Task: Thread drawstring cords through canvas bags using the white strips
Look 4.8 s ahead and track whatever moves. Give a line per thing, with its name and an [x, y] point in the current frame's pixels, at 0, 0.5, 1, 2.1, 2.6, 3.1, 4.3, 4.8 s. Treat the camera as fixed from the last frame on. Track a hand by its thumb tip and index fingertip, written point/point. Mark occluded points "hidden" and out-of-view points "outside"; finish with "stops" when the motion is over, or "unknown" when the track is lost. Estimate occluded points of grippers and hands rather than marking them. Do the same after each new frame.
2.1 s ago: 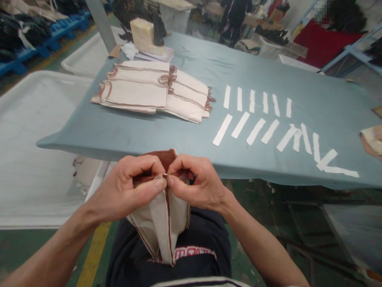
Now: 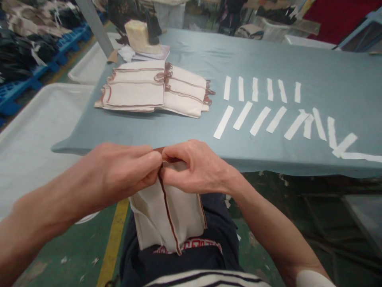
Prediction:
cream canvas bag with brown trim: [167, 207] [172, 204] [171, 203] [155, 210] [160, 205] [172, 206] [169, 214] [165, 198]
left hand: [150, 166]/[144, 181] [155, 167]/[167, 169] [150, 169]/[174, 163] [161, 162]/[142, 187] [165, 163]/[145, 186] [160, 176]/[141, 192] [160, 193]/[135, 204] [128, 167]/[126, 178]
right hand: [164, 172]/[176, 173] [175, 173]/[186, 173] [162, 153]/[174, 173] [161, 172]/[181, 181] [170, 170]/[179, 181] [170, 181]/[178, 193] [141, 200]/[173, 178] [176, 173]/[184, 170]

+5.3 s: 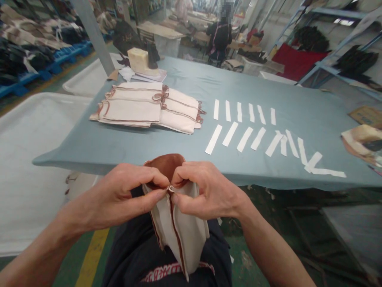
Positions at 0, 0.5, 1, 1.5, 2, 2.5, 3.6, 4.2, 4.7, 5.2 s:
cream canvas bag with brown trim: [176, 222] [166, 222] [162, 222] [162, 216] [162, 218] [162, 217] [171, 223] [178, 220] [165, 217] [162, 216]
left hand: [162, 185]/[166, 195] [159, 187]/[154, 200] [157, 187]/[152, 198] [154, 186]/[151, 197] [155, 186]/[147, 200] [147, 186]/[147, 194] [140, 196]/[148, 203] [152, 186]/[164, 185] [154, 183]/[155, 195] [159, 190]/[144, 209]
right hand: [175, 196]/[182, 195] [169, 193]/[173, 188] [165, 191]/[167, 191] [165, 185]/[167, 189] [158, 191]/[165, 192] [155, 186]/[165, 187] [161, 195]/[165, 197] [177, 190]/[178, 195] [174, 189]/[169, 196] [170, 192]/[166, 201]

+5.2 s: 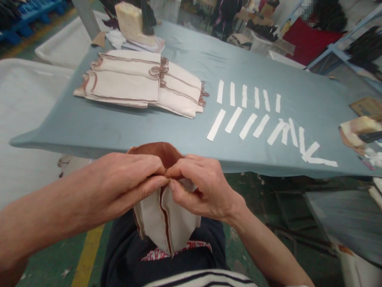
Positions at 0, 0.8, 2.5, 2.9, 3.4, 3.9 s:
cream canvas bag with brown trim: [165, 206] [162, 227] [168, 203] [174, 213] [184, 210] [180, 210]
left hand: [162, 179]/[144, 198] [170, 198]/[153, 215] [136, 165]/[134, 178] [165, 171]/[160, 181] [177, 176]/[168, 183] [173, 172]/[171, 183]
right hand: [174, 180]/[169, 190] [156, 218]/[185, 194] [176, 179]/[192, 173] [166, 190]/[188, 178] [169, 195]/[191, 172] [170, 188]/[188, 172]

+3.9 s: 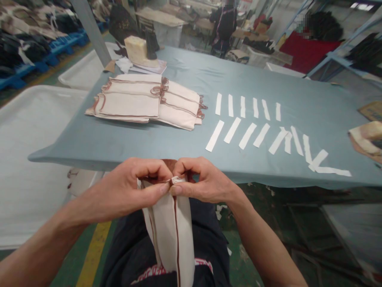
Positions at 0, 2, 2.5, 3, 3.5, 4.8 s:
cream canvas bag with brown trim: [170, 225] [159, 228] [166, 219] [167, 223] [168, 225] [160, 231]
right hand: [159, 202]/[180, 186] [156, 186]/[160, 189] [169, 183]/[167, 188] [167, 179]/[177, 187] [161, 186]/[172, 190] [144, 187]/[171, 196]

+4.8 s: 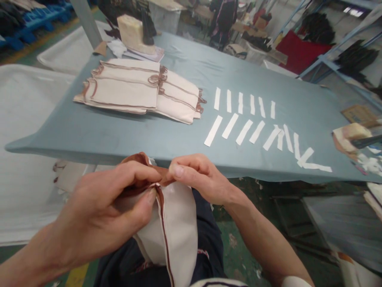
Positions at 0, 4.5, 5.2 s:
cream canvas bag with brown trim: [166, 225] [170, 182] [175, 197]
white strip: [213, 131] [214, 152] [194, 155]
left hand: [145, 187]/[157, 184] [172, 150]/[166, 159] [195, 157]/[184, 165]
right hand: [154, 179]/[177, 190] [217, 146]/[210, 149] [207, 155]/[203, 161]

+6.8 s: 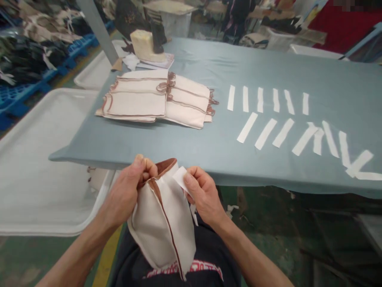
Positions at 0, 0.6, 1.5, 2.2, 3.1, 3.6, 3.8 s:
cream canvas bag with brown trim: [162, 222] [143, 230] [140, 246] [132, 236] [143, 202] stops
white strip: [183, 180] [159, 206] [146, 226] [145, 212] [150, 180] [149, 179] [147, 178]
left hand: [143, 156]/[152, 183] [129, 198]/[127, 214] [119, 197]/[115, 221] [130, 199]/[127, 202] [144, 188]/[151, 184] [147, 187]/[153, 182] [146, 189]/[152, 183]
right hand: [183, 170]/[185, 184] [154, 201]/[166, 208] [139, 218]/[160, 222] [137, 202]/[157, 212] [155, 173]/[159, 185] [153, 176]/[157, 190] [153, 173]/[157, 188]

